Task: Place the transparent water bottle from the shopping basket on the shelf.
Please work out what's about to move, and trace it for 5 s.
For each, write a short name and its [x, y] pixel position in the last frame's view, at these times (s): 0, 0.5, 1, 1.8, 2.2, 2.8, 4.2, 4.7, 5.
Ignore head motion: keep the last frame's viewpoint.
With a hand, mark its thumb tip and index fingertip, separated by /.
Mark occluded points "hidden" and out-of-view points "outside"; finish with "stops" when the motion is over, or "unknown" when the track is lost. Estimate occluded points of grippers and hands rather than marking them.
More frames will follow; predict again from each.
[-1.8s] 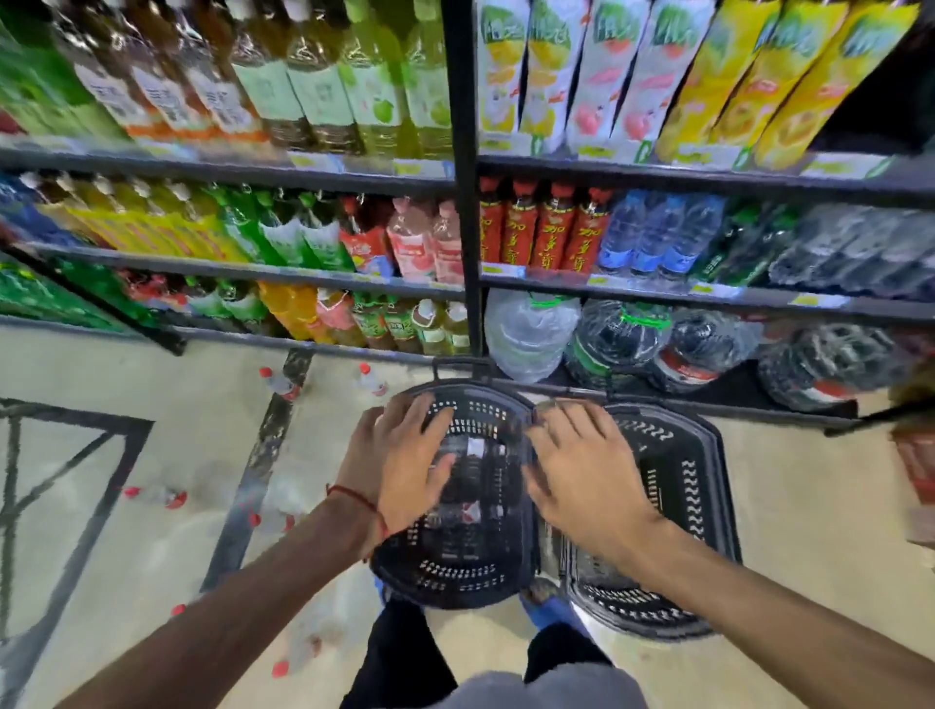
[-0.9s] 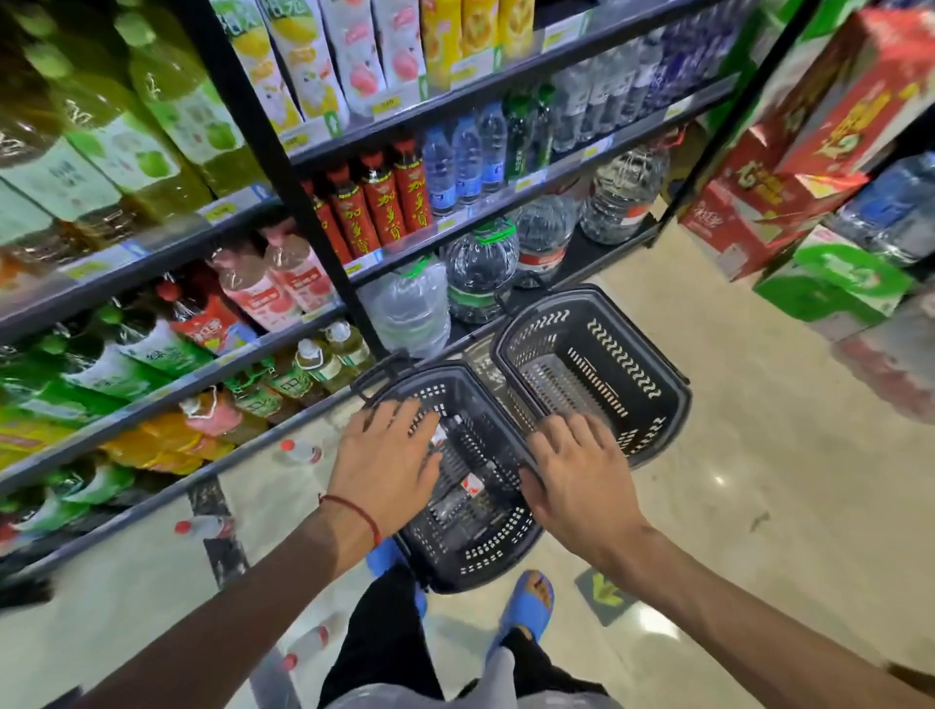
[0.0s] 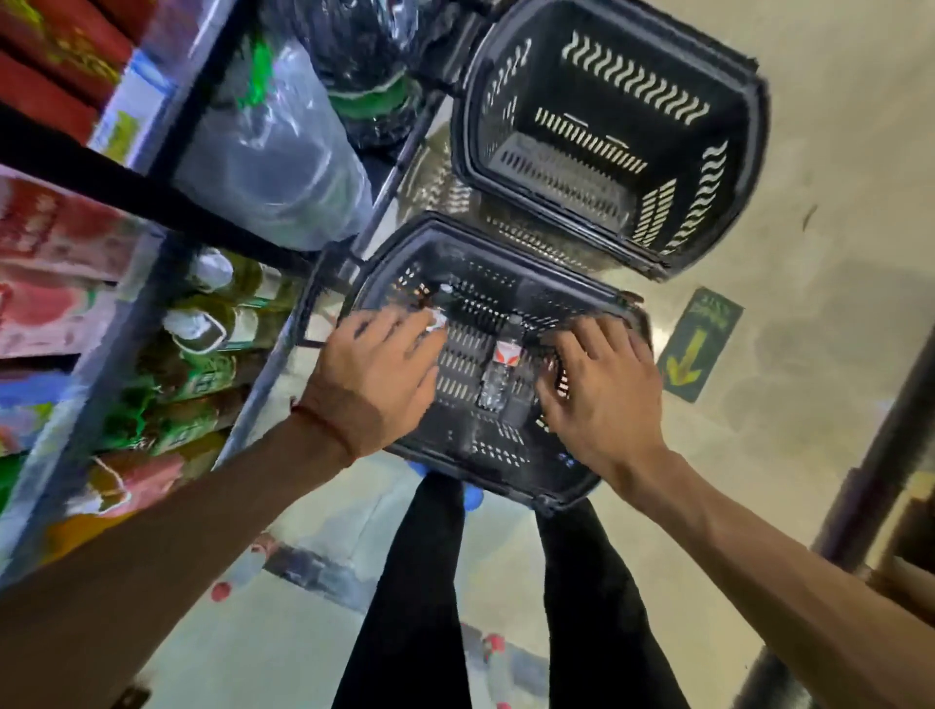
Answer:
white-capped clear water bottle: [503, 365] [503, 365] [505, 371] [525, 358] [523, 357] [604, 398] outside outside outside
white-capped clear water bottle: [435, 316] [435, 316] [435, 316] [436, 322] [440, 333] [504, 390] outside outside outside
left hand: [429, 365]/[432, 331] [443, 360]/[445, 342] [443, 355]/[443, 339] [444, 349]/[420, 325] [441, 358]/[429, 338] [531, 404]/[511, 382] outside unknown
right hand: [544, 366]/[562, 352] [501, 366]/[522, 358] [488, 373]/[499, 376] [506, 377]/[520, 350] [505, 380]/[521, 349] [565, 415]/[592, 381] outside outside outside

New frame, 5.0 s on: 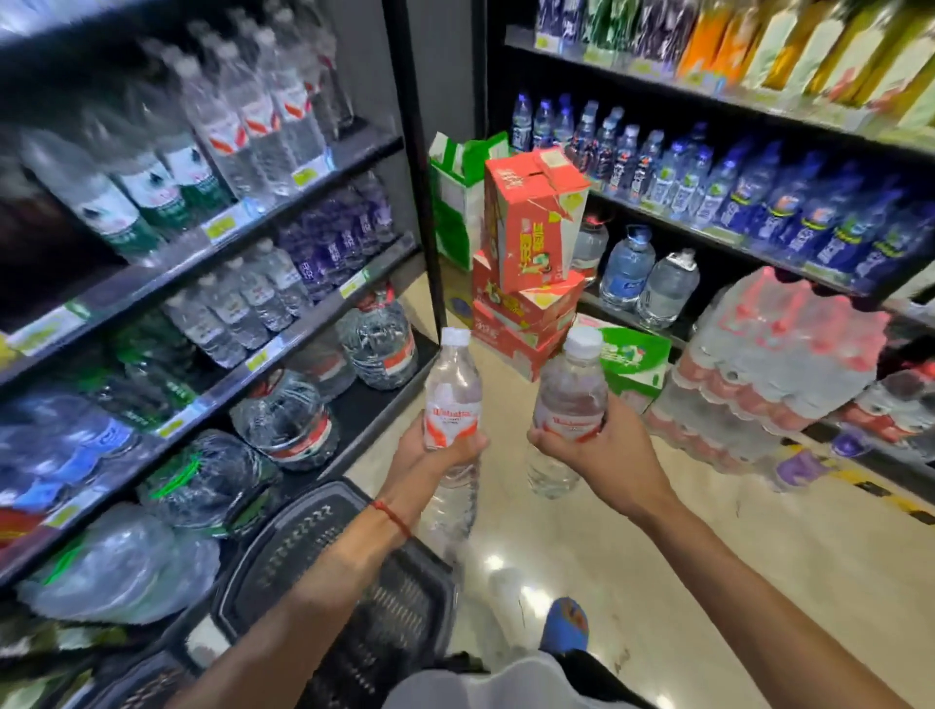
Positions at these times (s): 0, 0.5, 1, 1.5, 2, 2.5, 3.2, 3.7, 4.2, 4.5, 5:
white-capped clear water bottle: [567, 412] [529, 222] [454, 115] [432, 70] [439, 62] [441, 64] [447, 64] [446, 71] [438, 74] [424, 67] [392, 63]
white-capped clear water bottle: [451, 434] [431, 287] [383, 174] [340, 73] [337, 72] [328, 75] [328, 74] [315, 72] stops
left hand: [488, 440]/[471, 411] [467, 283]/[440, 275] [410, 164]/[380, 161] [375, 88]/[330, 51] [367, 80]/[323, 48] [359, 82]/[313, 68] [354, 81]/[313, 79] [342, 79]/[314, 88] [338, 76]/[313, 88] [354, 90]/[333, 82] [357, 119]/[327, 114]
right hand: [534, 438]/[553, 402] [504, 271]/[512, 246] [444, 172]/[446, 150] [424, 127]/[421, 109] [430, 119]/[425, 105] [434, 123]/[429, 105] [441, 123]/[431, 105] [441, 127]/[428, 112] [435, 132]/[422, 115] [422, 125]/[411, 105] [388, 113]/[392, 100]

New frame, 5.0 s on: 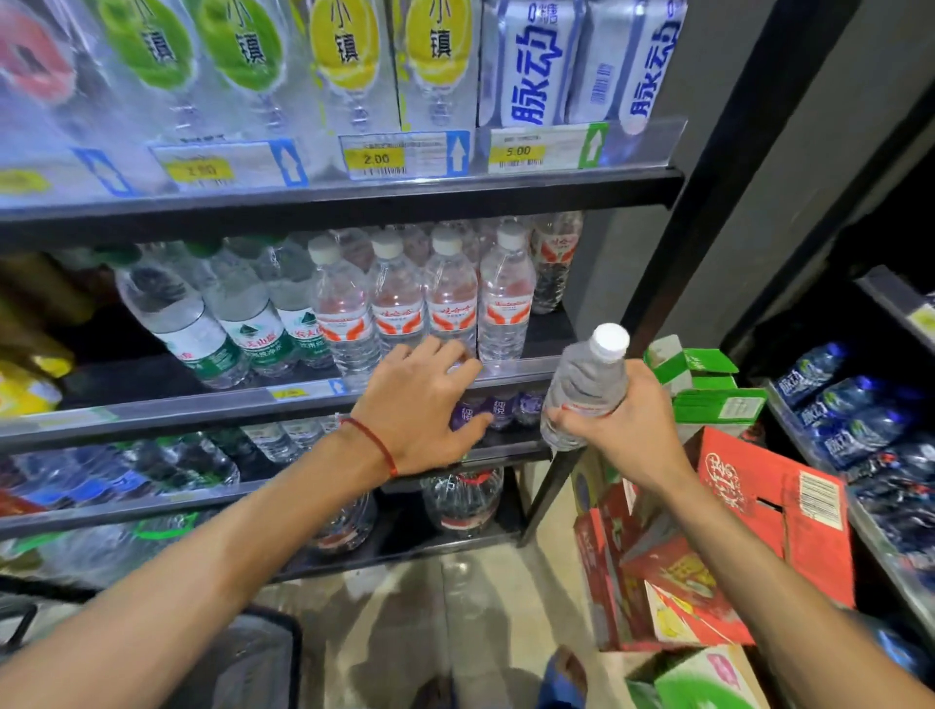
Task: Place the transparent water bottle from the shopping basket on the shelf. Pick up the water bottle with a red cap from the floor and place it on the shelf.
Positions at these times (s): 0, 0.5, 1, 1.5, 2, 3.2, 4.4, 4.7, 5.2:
white-capped clear water bottle: [584, 387] [563, 307] [552, 288] [553, 287] [552, 293] hidden hidden hidden hidden
left hand: [489, 415]/[466, 372] [480, 410]/[463, 367] [479, 409]/[466, 369] [476, 408]/[470, 368] [418, 450]/[413, 411] unknown
right hand: [549, 414]/[579, 384] [535, 334]/[572, 292] [523, 316]/[554, 283] [533, 332]/[564, 294] [479, 465]/[497, 435] outside unknown

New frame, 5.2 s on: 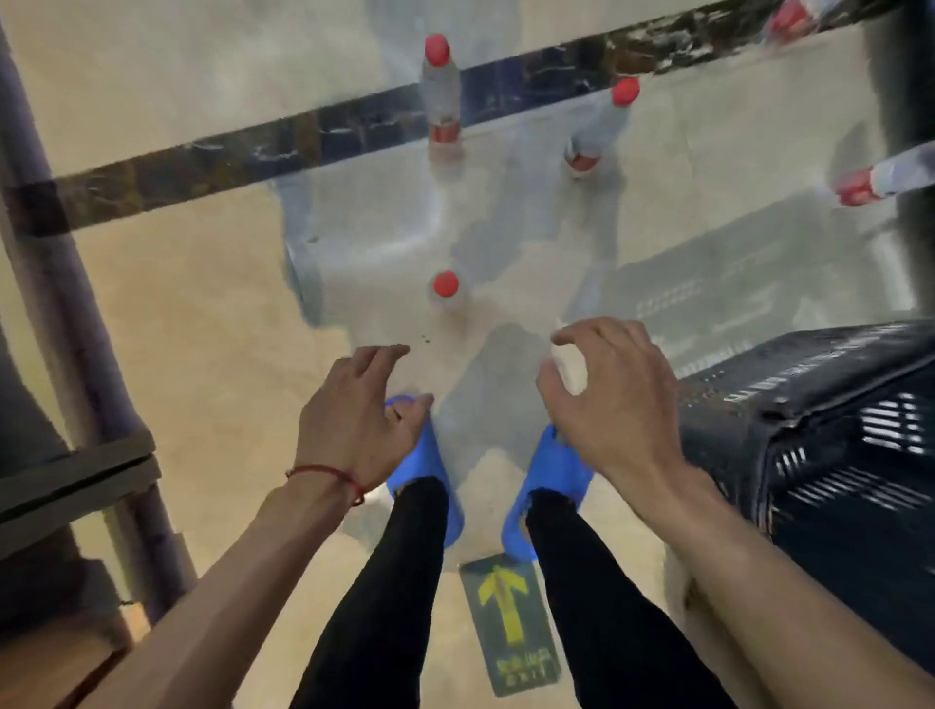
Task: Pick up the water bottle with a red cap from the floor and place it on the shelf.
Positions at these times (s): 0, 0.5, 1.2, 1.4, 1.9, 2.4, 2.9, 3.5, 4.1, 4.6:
red-capped water bottle: [447, 294] [446, 295] [449, 192] [472, 164] [501, 165] [505, 192] [910, 21] hidden hidden hidden
red-capped water bottle: [599, 129] [599, 129] [599, 129] [599, 129] [599, 138] [609, 171] outside hidden hidden hidden
left hand: [426, 396]/[406, 346] [471, 316]/[433, 279] [477, 232]/[454, 203] [497, 212]/[478, 184] [520, 206]/[504, 175] [529, 246]/[510, 225] [864, 251]/[796, 171] unknown
right hand: [549, 360]/[557, 345] [509, 304]/[515, 293] [565, 190]/[596, 172] [580, 150]/[634, 133] [569, 145]/[601, 128] [573, 181]/[613, 160] outside unknown

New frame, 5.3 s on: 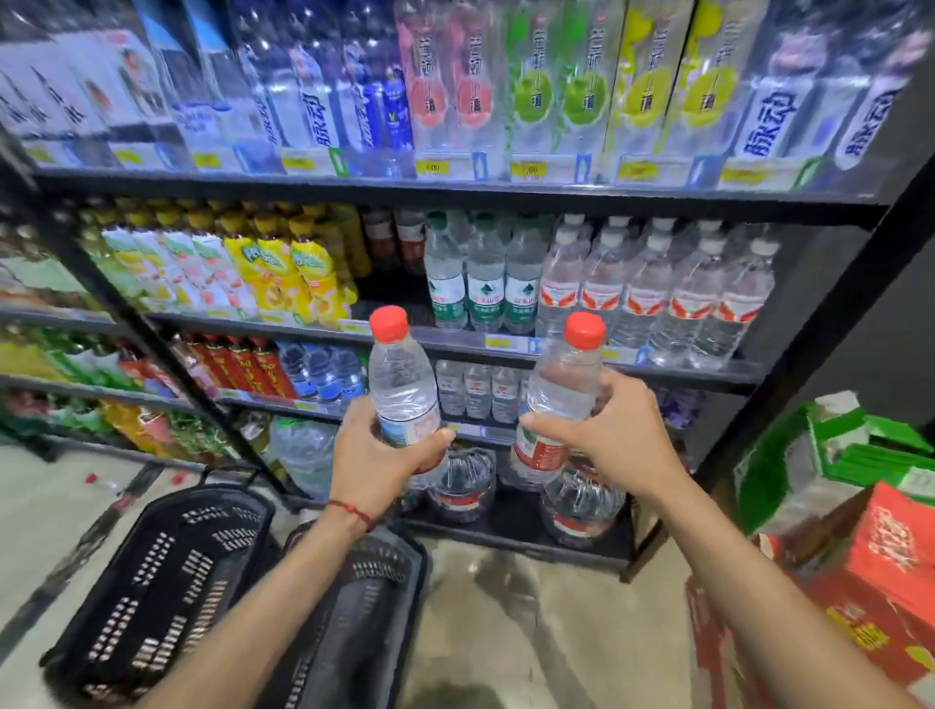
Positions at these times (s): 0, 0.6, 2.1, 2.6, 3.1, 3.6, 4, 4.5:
red-capped water bottle: [405, 398] [361, 321] [369, 236] [362, 233] [353, 243] stops
red-capped water bottle: [557, 401] [458, 315] [419, 285] [416, 283] [414, 282] [409, 282] [364, 262] [377, 248]
left hand: [449, 434]/[413, 402] [397, 364]/[368, 333] [393, 265]/[374, 253] [383, 248]/[364, 244] [388, 279]/[376, 282] [350, 321]/[345, 308] [332, 323]/[327, 308] [344, 322]/[337, 306]
right hand: [527, 424]/[544, 380] [445, 348]/[455, 315] [415, 312]/[424, 285] [414, 311]/[423, 282] [411, 311]/[422, 283] [403, 305]/[423, 287] [362, 285]/[381, 261] [375, 263]/[390, 250]

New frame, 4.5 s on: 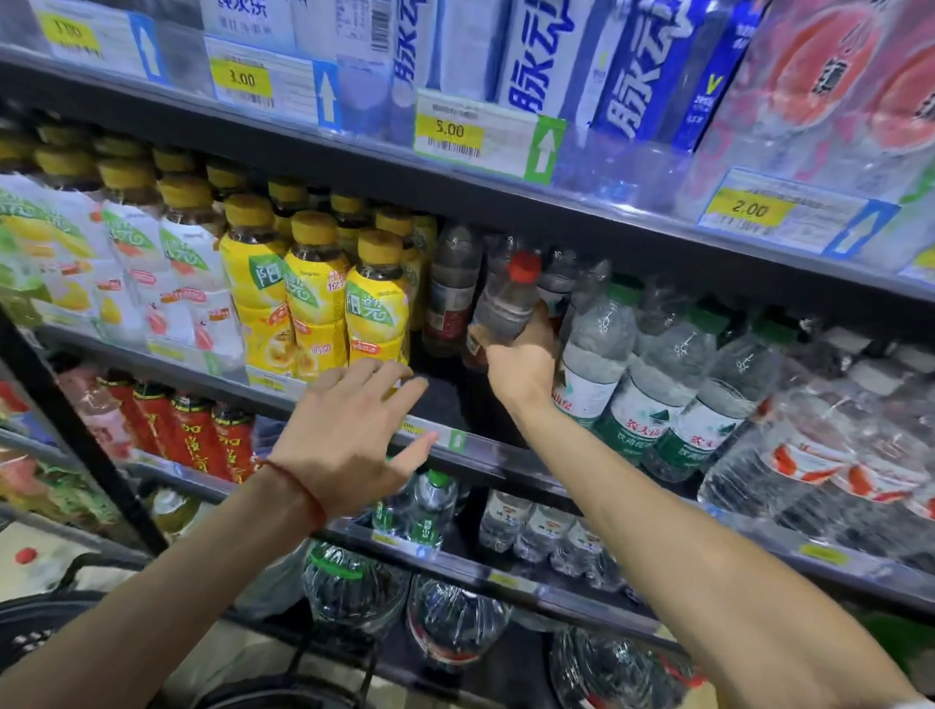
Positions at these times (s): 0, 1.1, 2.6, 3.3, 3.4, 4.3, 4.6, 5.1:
right hand: [473, 327]/[502, 313] [471, 413]/[482, 387] unknown

